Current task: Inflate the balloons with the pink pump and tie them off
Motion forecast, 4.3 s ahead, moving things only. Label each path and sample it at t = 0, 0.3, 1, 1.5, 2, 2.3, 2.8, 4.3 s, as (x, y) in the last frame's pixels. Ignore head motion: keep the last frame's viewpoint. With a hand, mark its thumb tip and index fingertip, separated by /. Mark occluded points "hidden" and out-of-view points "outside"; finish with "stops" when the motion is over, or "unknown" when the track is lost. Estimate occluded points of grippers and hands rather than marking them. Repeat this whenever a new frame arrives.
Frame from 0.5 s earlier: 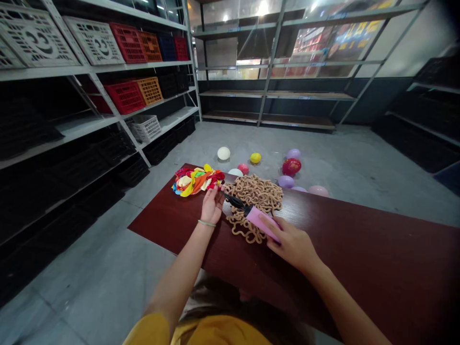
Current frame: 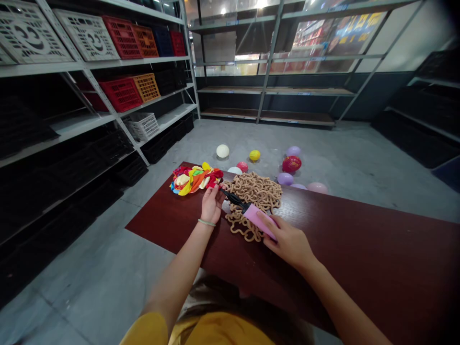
pink balloon pump: (255, 217) (252, 215) (271, 231) (269, 238) (264, 246) (258, 241) (260, 244) (254, 234)
red balloon: (217, 178) (217, 181) (204, 157) (215, 165) (191, 158) (194, 163) (181, 154) (198, 159)
left hand: (218, 185)/(218, 183) (224, 187)/(224, 185) (216, 164)/(222, 173) (230, 180)/(233, 188) (208, 169)/(212, 177) (214, 175)/(218, 183) (204, 169)/(207, 174) (217, 176)/(219, 182)
right hand: (269, 233)/(258, 214) (264, 234)/(256, 212) (284, 254)/(282, 225) (278, 257)/(278, 230) (277, 271)/(276, 241) (268, 260)/(268, 234) (272, 268)/(271, 239) (267, 258)/(267, 231)

